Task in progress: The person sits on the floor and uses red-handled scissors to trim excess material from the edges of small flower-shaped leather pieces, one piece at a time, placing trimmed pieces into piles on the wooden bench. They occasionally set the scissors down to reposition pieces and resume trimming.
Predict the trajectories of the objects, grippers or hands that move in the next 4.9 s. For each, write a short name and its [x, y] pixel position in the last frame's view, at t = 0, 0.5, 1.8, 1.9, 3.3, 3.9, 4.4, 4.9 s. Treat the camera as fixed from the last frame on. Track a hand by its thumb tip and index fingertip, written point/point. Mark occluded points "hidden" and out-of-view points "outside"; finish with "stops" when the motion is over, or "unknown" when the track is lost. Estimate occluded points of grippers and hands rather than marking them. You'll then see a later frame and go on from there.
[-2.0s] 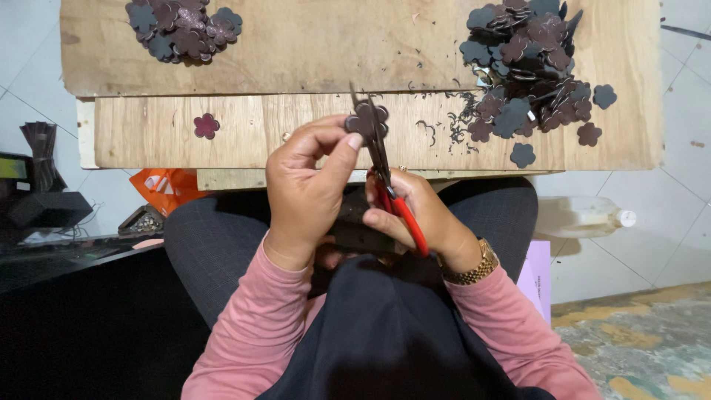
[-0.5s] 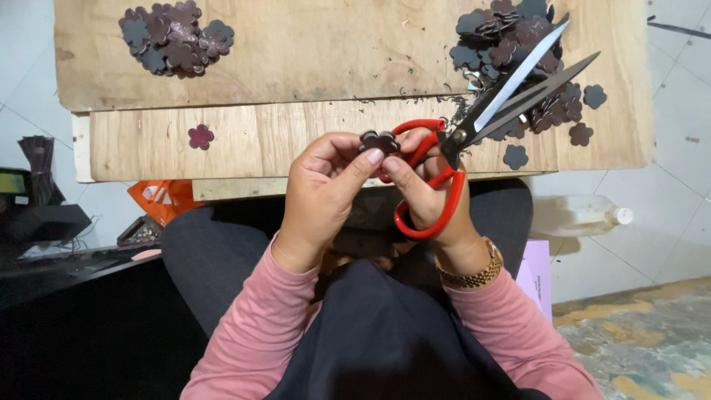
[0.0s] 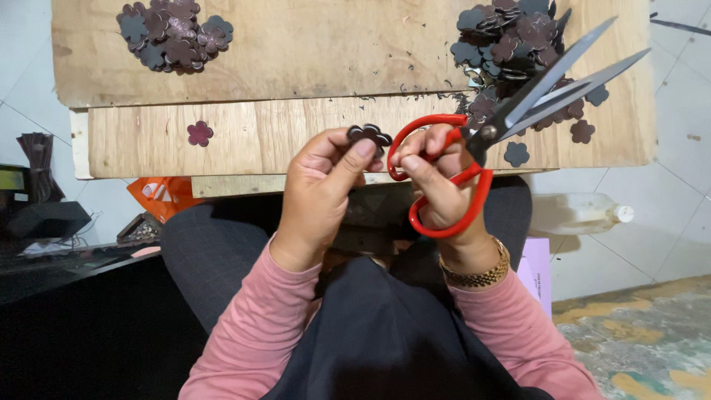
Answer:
red-handled scissors: [484, 136] [346, 154] [221, 208] [227, 206] [318, 188] [323, 191] stops
dark brown leather flower piece: [369, 138] [235, 109] [156, 172] [167, 167] [304, 171] [313, 174] stops
left hand: [366, 146]/[373, 139] [229, 130]/[214, 109] [157, 188]/[139, 156] [166, 184]/[157, 156] [298, 168]/[297, 161] [307, 174]/[305, 166] stops
right hand: [411, 161]/[430, 149] [297, 183]/[315, 155] [196, 258]/[213, 202] [207, 254]/[219, 200] [313, 227]/[301, 192] [318, 223]/[304, 189] [321, 222]/[309, 195] [320, 219]/[310, 193]

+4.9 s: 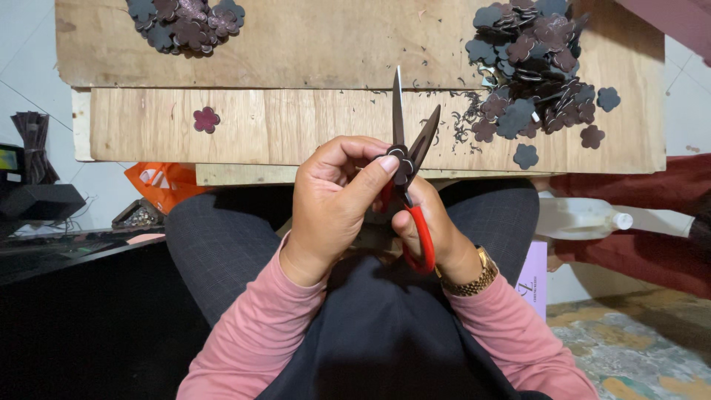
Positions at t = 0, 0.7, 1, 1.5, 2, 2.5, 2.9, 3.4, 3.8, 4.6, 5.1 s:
dark brown leather flower piece: [397, 163] [390, 157] [390, 159] [389, 162] [388, 163] [383, 164] [377, 164] [372, 164] [369, 160] [359, 153] [361, 156]
left hand: [388, 161]/[386, 155] [380, 154]/[380, 148] [380, 154]/[379, 148] [379, 158]/[379, 154] [379, 159]/[379, 155] [374, 159]/[376, 153] [371, 156]/[372, 151] [368, 156]/[369, 151] [364, 155]/[366, 149] [365, 153]/[348, 125] [368, 157]/[345, 129]
right hand: [403, 221]/[372, 188] [402, 214]/[376, 196] [411, 225]/[380, 198] [407, 225]/[380, 204] [405, 221]/[388, 208] [404, 224]/[390, 212] [404, 226]/[390, 214] stops

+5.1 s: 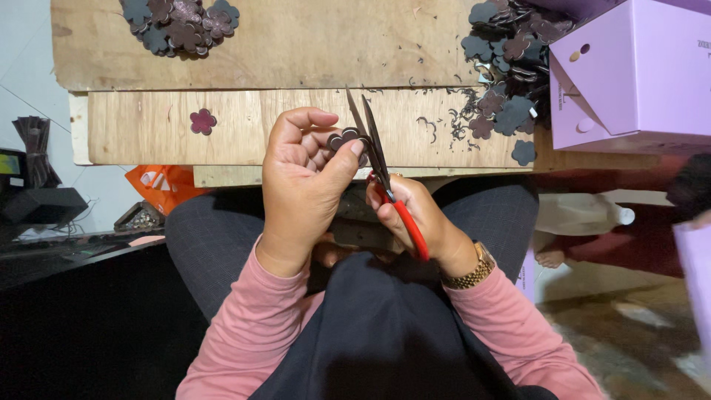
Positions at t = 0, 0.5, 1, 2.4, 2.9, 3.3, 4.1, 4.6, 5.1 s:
dark brown leather flower piece: [349, 146] [343, 143] [339, 140] [346, 147] [349, 149] [355, 150] [357, 148] [363, 160] [373, 168]
left hand: [356, 147]/[333, 119] [351, 146]/[323, 111] [344, 142]/[316, 109] [352, 154]/[323, 117] [353, 152]/[336, 137] [357, 153]/[343, 140] [359, 157]/[346, 134] [361, 159]/[361, 147] [372, 168]/[370, 156]
right hand: [383, 213]/[378, 210] [379, 213]/[379, 211] [375, 215]/[375, 212] [381, 220]/[378, 209] [379, 220]/[380, 211] [382, 219]/[381, 209] [390, 227]/[361, 181] [387, 231]/[360, 189] [386, 228]/[362, 190]

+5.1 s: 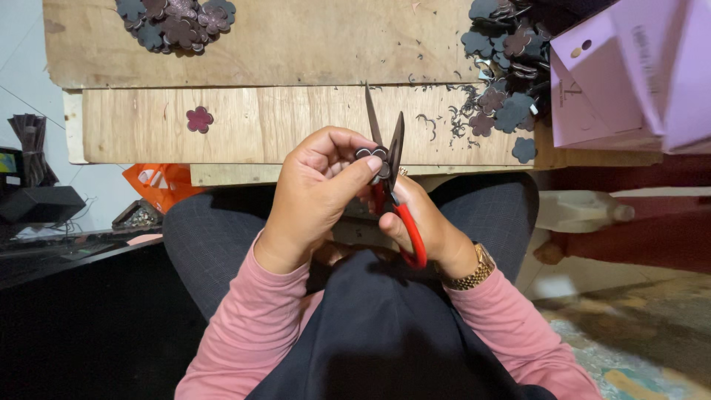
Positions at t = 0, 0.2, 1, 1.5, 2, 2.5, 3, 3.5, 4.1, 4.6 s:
red-handled scissors: [389, 186] [390, 185] [391, 183] [389, 180] [392, 177] [394, 178] [395, 179] [395, 171] [391, 181] [391, 183]
dark brown leather flower piece: [373, 162] [375, 165] [381, 163] [381, 159] [379, 153] [374, 153] [368, 150] [356, 132] [360, 145] [359, 146]
left hand: [373, 162]/[370, 150] [374, 162]/[369, 153] [378, 162]/[373, 157] [377, 157]/[373, 151] [376, 150]/[373, 145] [372, 149]/[370, 141] [366, 144]/[368, 137] [361, 139]/[367, 124] [367, 152]/[354, 117] [368, 152]/[350, 120]
right hand: [388, 225]/[362, 185] [388, 224]/[363, 186] [387, 220]/[368, 191] [384, 215]/[370, 193] [390, 213]/[373, 194] [395, 213]/[380, 201] [392, 212]/[368, 183] [389, 204]/[383, 196] [397, 224]/[371, 199] [394, 217]/[375, 203]

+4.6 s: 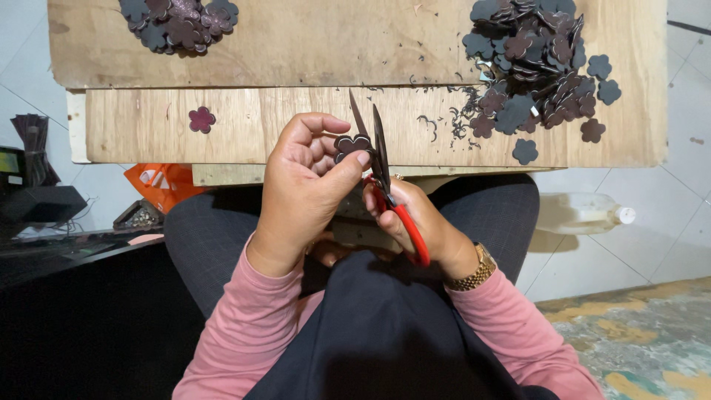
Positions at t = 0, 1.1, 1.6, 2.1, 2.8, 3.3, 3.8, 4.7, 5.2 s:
red-handled scissors: [384, 187] [382, 187] [380, 190] [379, 192] [390, 184] [390, 181] [343, 200] [373, 191] [384, 189]
dark brown leather flower piece: [353, 151] [351, 150] [347, 148] [350, 146] [355, 142] [348, 138] [301, 162] [355, 171] [369, 172]
left hand: [361, 157]/[344, 125] [358, 159]/[339, 121] [352, 157]/[331, 118] [351, 155]/[328, 116] [350, 150]/[333, 118] [349, 151]/[334, 123] [299, 164]/[299, 152] [351, 173]/[349, 165] [367, 168]/[363, 162]
right hand: [386, 221]/[369, 206] [386, 224]/[373, 213] [382, 224]/[376, 216] [379, 227]/[377, 219] [394, 225]/[377, 211] [380, 218]/[369, 197] [335, 250]/[325, 210] [364, 236]/[344, 190] [378, 229]/[354, 187]

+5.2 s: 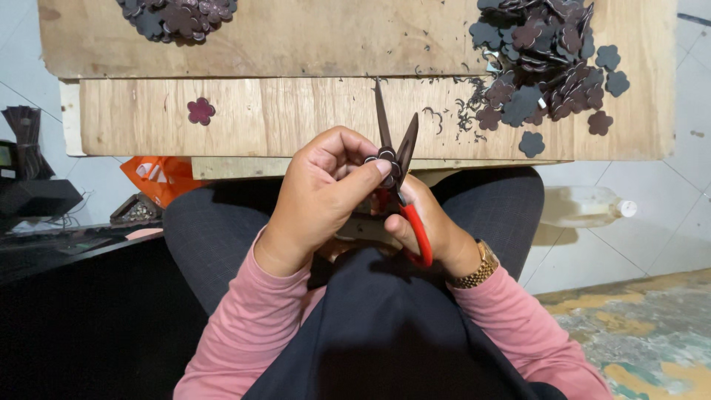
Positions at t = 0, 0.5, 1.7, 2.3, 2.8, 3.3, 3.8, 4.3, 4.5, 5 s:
red-handled scissors: [397, 186] [399, 184] [414, 179] [456, 175] [455, 172] [452, 173] [443, 171] stops
dark brown leather flower piece: [383, 168] [386, 162] [410, 154] [454, 147] [453, 145] [449, 147] [421, 143] stops
left hand: [382, 163]/[377, 158] [385, 161]/[379, 157] [406, 151]/[400, 151] [452, 147]/[446, 146] [452, 147]/[445, 146] [447, 148]/[443, 144] [419, 138]/[415, 127] [425, 138]/[426, 132] [426, 139]/[427, 131] [421, 140]/[421, 133]
right hand: [393, 227]/[364, 183] [395, 219]/[371, 197] [417, 216]/[382, 198] [469, 213]/[421, 197] [469, 208]/[422, 199] [461, 208]/[421, 201] [437, 204]/[422, 196] [450, 213]/[412, 194] [447, 208]/[414, 192] [440, 203]/[417, 197]

